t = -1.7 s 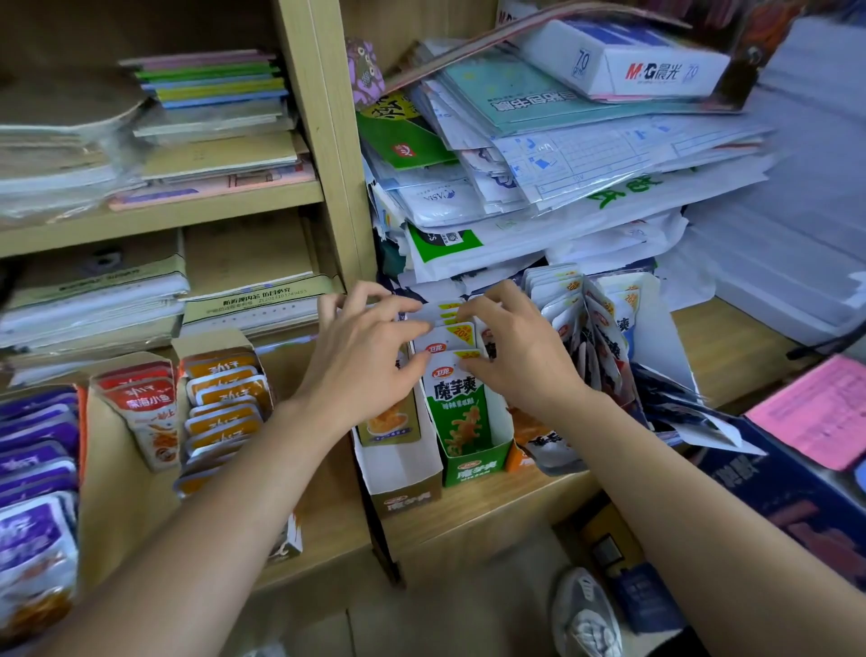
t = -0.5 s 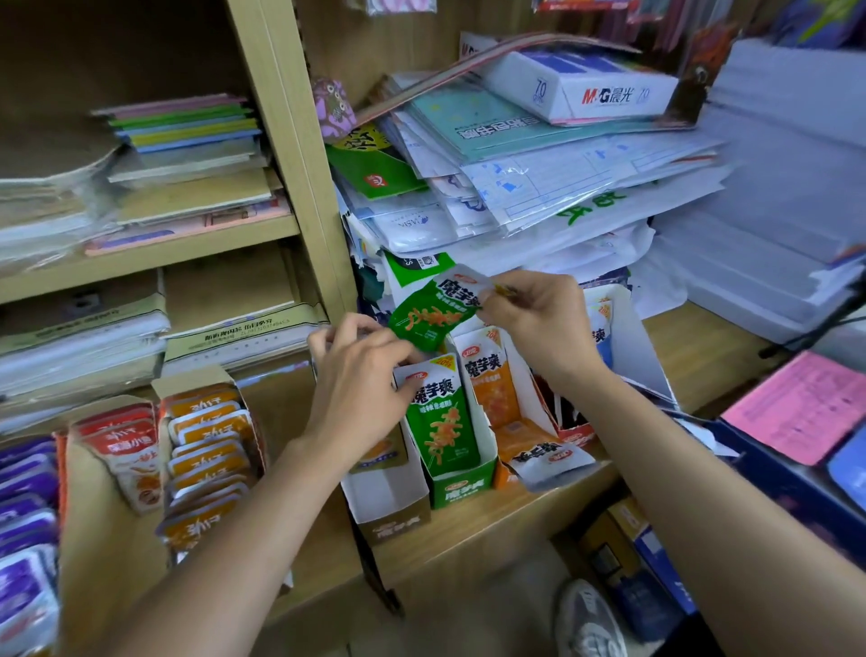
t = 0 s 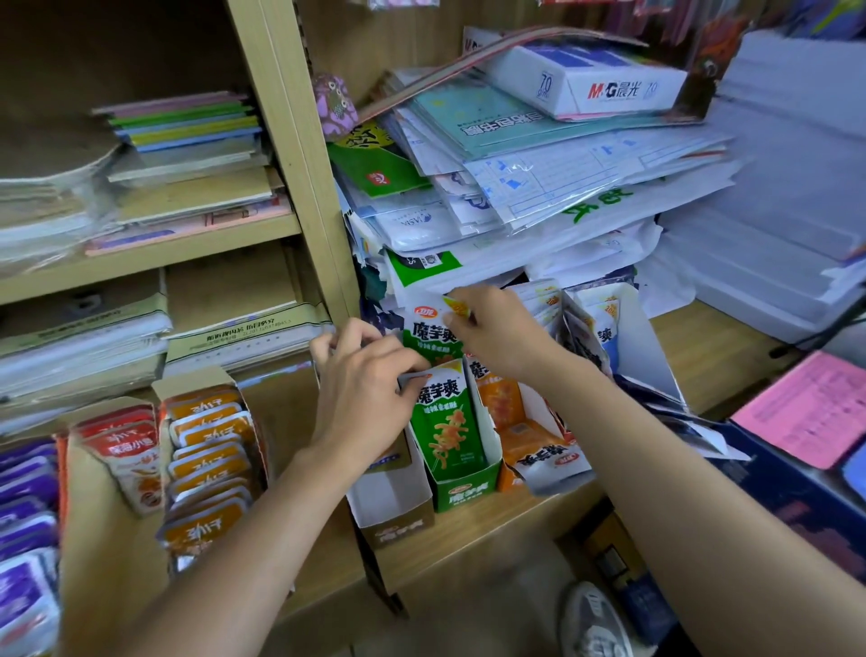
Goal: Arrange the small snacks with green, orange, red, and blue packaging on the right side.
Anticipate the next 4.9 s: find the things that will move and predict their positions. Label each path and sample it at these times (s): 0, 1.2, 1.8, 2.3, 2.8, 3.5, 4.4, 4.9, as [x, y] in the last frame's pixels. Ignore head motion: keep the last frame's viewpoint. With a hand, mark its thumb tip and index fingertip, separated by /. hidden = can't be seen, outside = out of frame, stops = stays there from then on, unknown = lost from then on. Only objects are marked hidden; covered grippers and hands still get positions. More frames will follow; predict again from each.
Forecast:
orange snack packet: [541, 456] [541, 456] [541, 456] [541, 456] [543, 433] [517, 383] [510, 373] [508, 382]
left hand: [429, 377]/[425, 367] [421, 362]/[411, 329] [415, 361]/[417, 333] [510, 475]/[503, 423] [520, 414]/[522, 410] [483, 329]/[473, 333] [484, 317]/[473, 317] [488, 345]/[480, 320]
right hand: [450, 311]/[470, 326] [456, 411]/[445, 383] [454, 437]/[439, 394] [575, 376]/[552, 363] [582, 429]/[555, 400] [545, 407]/[538, 402] [484, 497]/[489, 416] [491, 470]/[496, 429]

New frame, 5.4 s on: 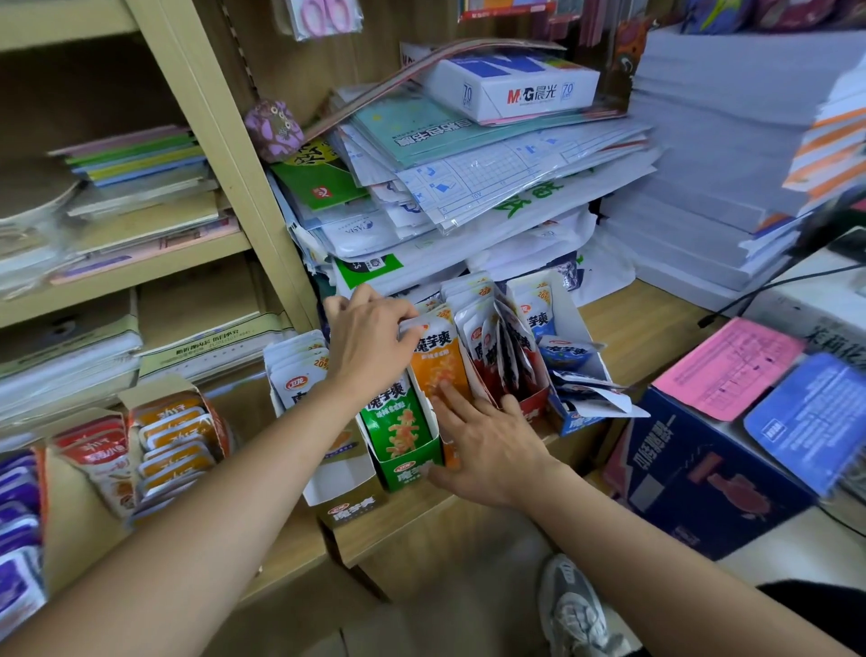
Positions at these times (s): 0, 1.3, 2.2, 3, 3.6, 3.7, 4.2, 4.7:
orange snack packet: [438, 360] [455, 395] stops
bunch of red snack packets: hidden hidden [522, 349] [538, 319] [526, 339] [530, 336] [518, 338] [507, 336]
left hand: [419, 320]/[413, 312] [418, 367]/[426, 341] [491, 337]/[496, 319] [485, 321]/[480, 296] [498, 313]/[500, 302] [490, 314]/[496, 294] [498, 317]/[492, 292] [487, 338]/[487, 303]
right hand: [419, 462]/[431, 390] [455, 437]/[448, 414] [564, 356]/[567, 340] [573, 293]/[564, 289] [541, 335]/[534, 324] [552, 324]/[544, 317] [519, 335]/[521, 324] [507, 345]/[516, 339]

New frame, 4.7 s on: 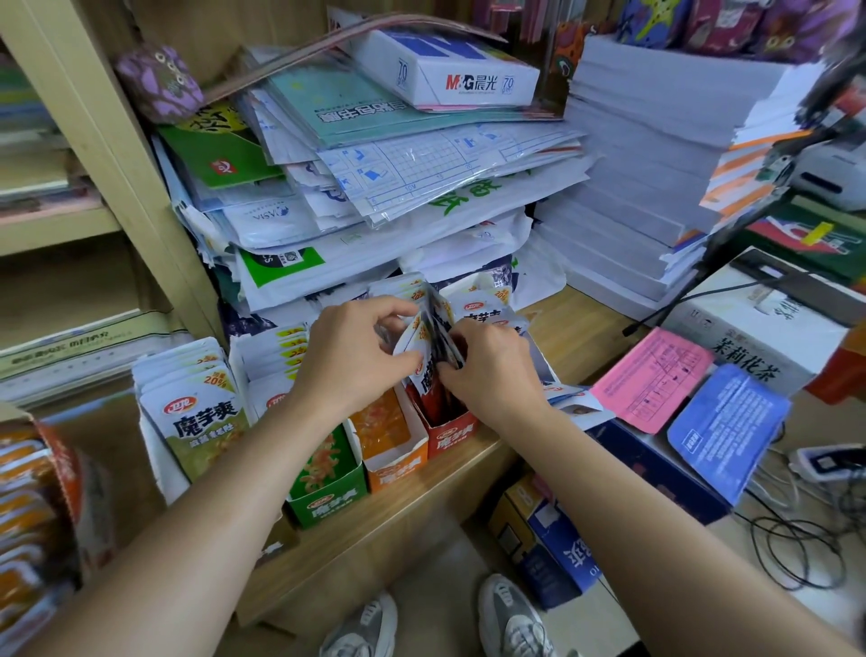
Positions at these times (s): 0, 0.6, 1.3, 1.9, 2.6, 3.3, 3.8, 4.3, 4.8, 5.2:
bunch of red snack packets: [441, 345] [501, 299] [453, 345] [455, 356] [455, 329] [468, 325] [462, 392] [454, 387] [450, 387] [450, 399]
red snack packet: hidden hidden hidden hidden hidden hidden [433, 366] [435, 346] [461, 327] [454, 303]
left hand: [420, 350]/[420, 310] [394, 333]/[385, 319] [422, 334]/[414, 306] [431, 341]/[430, 325] [443, 353]/[413, 296] [451, 379]/[450, 376] [402, 340]/[408, 323] [412, 329]/[409, 327] [443, 362]/[444, 364] [449, 381]/[448, 377]
right hand: [441, 356]/[451, 350] [537, 292]/[543, 283] [481, 327]/[478, 315] [495, 320]/[495, 302] [485, 310]/[484, 313] [499, 296]/[483, 303] [476, 375]/[467, 369] [470, 366]/[470, 359] [457, 292]/[467, 297] [475, 268]/[473, 282]

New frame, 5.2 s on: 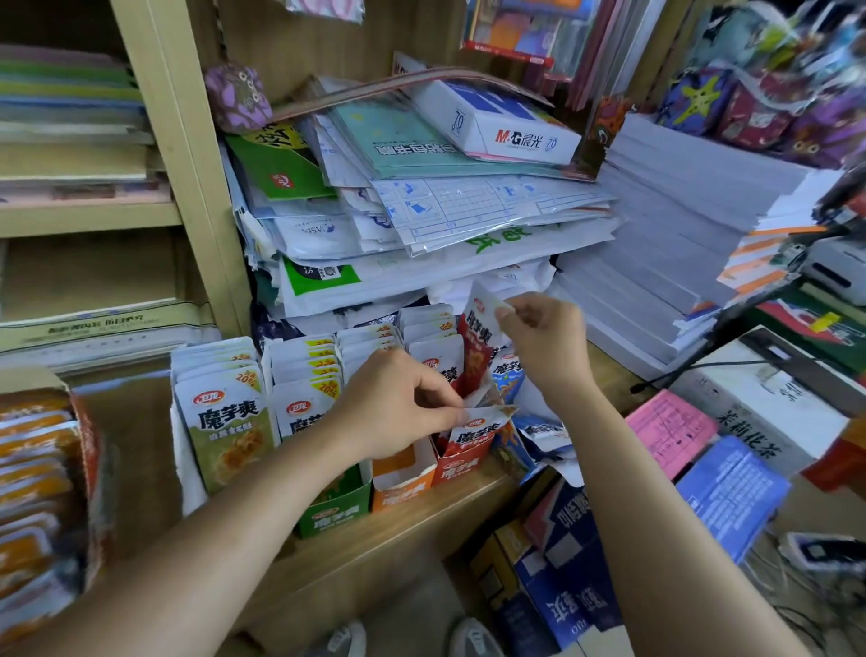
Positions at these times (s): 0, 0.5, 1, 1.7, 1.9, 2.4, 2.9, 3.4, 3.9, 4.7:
bunch of red snack packets: [471, 431] [477, 416] [477, 419] [477, 423] [475, 421] [467, 418] [467, 418] [467, 418] [465, 416] [461, 407]
red snack packet: [480, 339] [558, 293] [485, 386] hidden hidden hidden hidden hidden hidden hidden
red snack packet: hidden hidden hidden [440, 375] [447, 377] [440, 352] [460, 319] [473, 340] [443, 345] hidden
left hand: [469, 413]/[468, 409] [454, 393]/[456, 388] [432, 355]/[427, 354] [419, 365]/[428, 336] [430, 364]/[436, 346] [421, 317]/[419, 326] [452, 310]/[441, 318] [453, 316]/[452, 306] [431, 316]/[430, 308] [443, 365]/[446, 340]
right hand: [505, 309]/[500, 321] [628, 283]/[627, 288] [523, 345]/[522, 352] [478, 428]/[468, 402] [479, 432]/[458, 391] [471, 387]/[468, 362] [462, 357]/[470, 318] [494, 357]/[484, 347] [475, 389]/[473, 372] [466, 392]/[472, 334]

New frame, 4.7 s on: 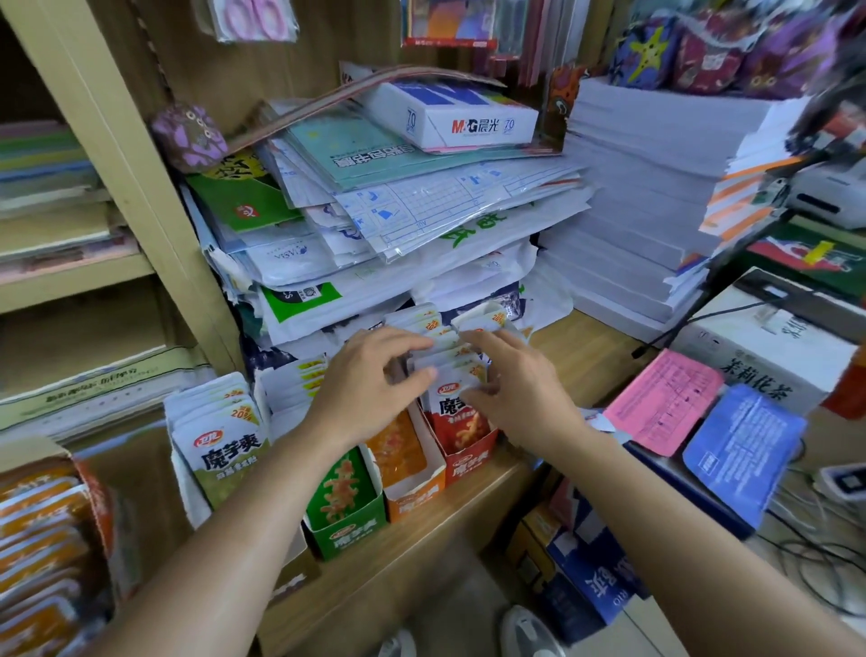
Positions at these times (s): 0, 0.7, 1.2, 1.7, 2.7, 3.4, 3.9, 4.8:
bunch of red snack packets: [456, 405] [460, 402] [463, 404] [476, 407] [485, 411] stops
bunch of blue snack packets: hidden hidden hidden [572, 424] [536, 377] stops
blue snack packet: hidden hidden hidden hidden [495, 332] [518, 337] [532, 329] [555, 305]
left hand: [433, 366]/[433, 340] [428, 403]/[406, 335] [448, 407]/[432, 333] [461, 397]/[453, 343] [494, 344]/[486, 311] [503, 320]/[485, 330] [496, 327]/[505, 330] [521, 284]/[519, 274]
right hand: [462, 388]/[457, 329] [454, 423]/[473, 338] [472, 421]/[460, 338] [572, 472]/[533, 378] [539, 343]/[542, 343] [539, 353]/[545, 352] [547, 341]/[550, 341] [636, 292]/[618, 297]

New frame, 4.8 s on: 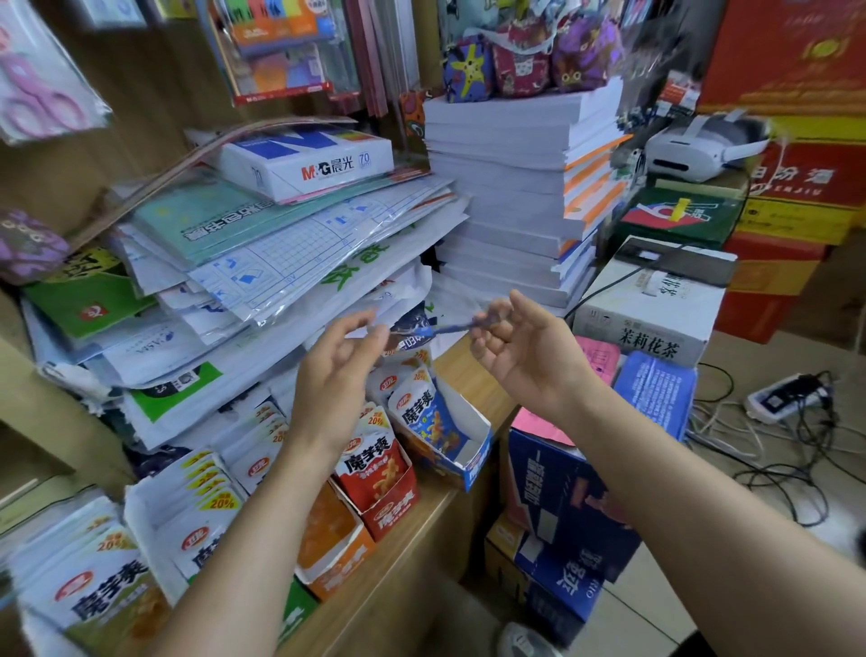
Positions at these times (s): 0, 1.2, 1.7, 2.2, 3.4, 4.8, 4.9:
blue snack packet: [422, 333] [421, 409] [431, 414] [433, 426] [425, 422] [444, 418] [446, 415]
left hand: [379, 323]/[381, 312] [392, 375]/[392, 367] [419, 388]/[409, 386] [377, 368]/[374, 352] [405, 384]/[387, 393] [420, 395]/[424, 393] [401, 369]/[404, 369]
right hand: [502, 299]/[485, 308] [440, 418]/[425, 384] [422, 397]/[422, 381] [435, 405]/[419, 362] [419, 419]/[426, 363] [430, 416]/[425, 392] [432, 404]/[440, 390]

